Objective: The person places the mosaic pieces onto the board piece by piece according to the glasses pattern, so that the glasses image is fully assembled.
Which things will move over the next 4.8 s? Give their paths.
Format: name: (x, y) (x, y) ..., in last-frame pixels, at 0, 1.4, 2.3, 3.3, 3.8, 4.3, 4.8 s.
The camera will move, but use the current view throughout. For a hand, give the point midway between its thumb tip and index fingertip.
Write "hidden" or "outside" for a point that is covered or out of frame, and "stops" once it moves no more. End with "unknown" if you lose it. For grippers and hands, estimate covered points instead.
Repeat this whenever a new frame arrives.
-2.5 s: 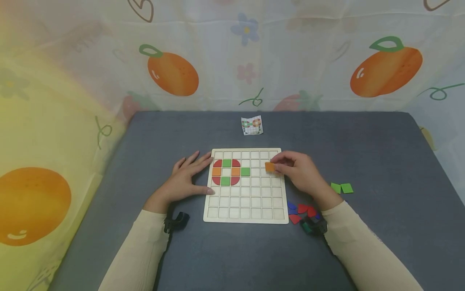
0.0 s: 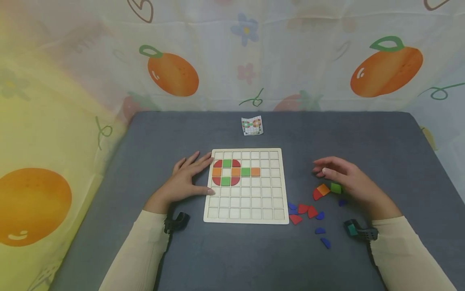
red quarter-circle tile: (317, 195) (306, 176) (262, 163) (256, 164) stops
right hand: (312, 168) (300, 177) (259, 161) (272, 152) (317, 154) (319, 179) (319, 190)

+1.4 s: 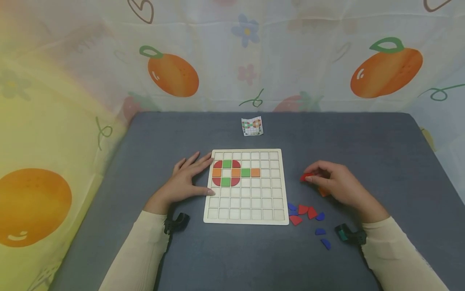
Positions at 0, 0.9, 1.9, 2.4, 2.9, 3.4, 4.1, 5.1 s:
red quarter-circle tile: (306, 176) (262, 164) (256, 164) stops
orange square tile: (323, 193) (323, 193) (323, 193) (323, 193) (327, 190) (325, 189) (325, 175) (292, 163)
right hand: (300, 178) (259, 161) (272, 152) (317, 154) (319, 180) (319, 191) (316, 174) (288, 165)

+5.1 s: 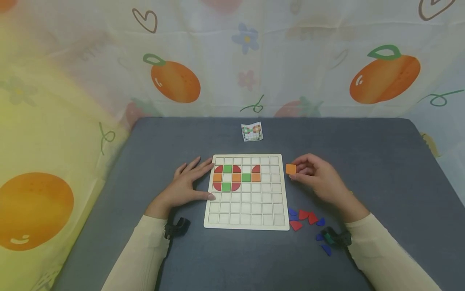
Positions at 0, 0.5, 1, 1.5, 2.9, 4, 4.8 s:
orange square tile: (291, 169) (273, 167) (267, 168) stops
red quarter-circle tile: (303, 215) (303, 215) (303, 215) (303, 215) (303, 215) (303, 206) (310, 216)
right hand: (287, 170) (269, 167) (263, 168) (260, 169) (297, 166) (296, 205) (297, 190)

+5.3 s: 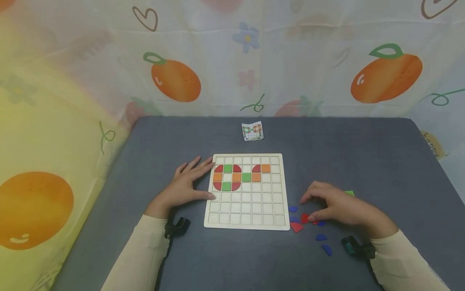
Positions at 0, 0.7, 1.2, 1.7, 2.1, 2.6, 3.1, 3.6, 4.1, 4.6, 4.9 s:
red quarter-circle tile: (306, 217) (300, 215) (301, 215) (299, 217) (299, 217) (301, 213) (304, 190) (298, 178) (281, 168) (274, 167) (274, 168)
right hand: (298, 211) (297, 216) (296, 216) (293, 217) (292, 218) (294, 215) (295, 189) (290, 180) (277, 168) (272, 166) (272, 166)

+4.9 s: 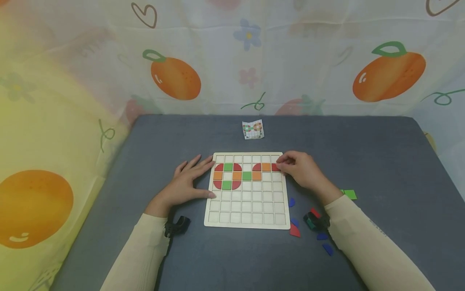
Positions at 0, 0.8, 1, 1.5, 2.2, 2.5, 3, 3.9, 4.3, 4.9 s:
green square tile: (340, 193) (340, 193) (340, 193) (340, 193) (339, 194) (339, 194) (334, 191) (303, 178) (286, 174) (277, 175)
right hand: (272, 165) (278, 160) (287, 159) (316, 163) (330, 183) (333, 194) (324, 189) (298, 180) (282, 175) (271, 176)

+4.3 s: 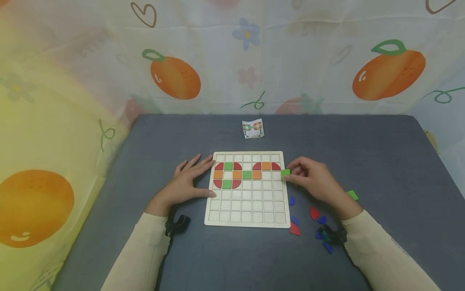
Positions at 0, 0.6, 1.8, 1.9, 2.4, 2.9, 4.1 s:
green square tile: (286, 173) (277, 174) stops
red quarter-circle tile: (315, 213) (315, 213) (315, 213) (315, 213) (314, 214) (314, 211) (295, 193)
right hand: (282, 174) (271, 175) (308, 185) (309, 192) (306, 209) (309, 212) (287, 193)

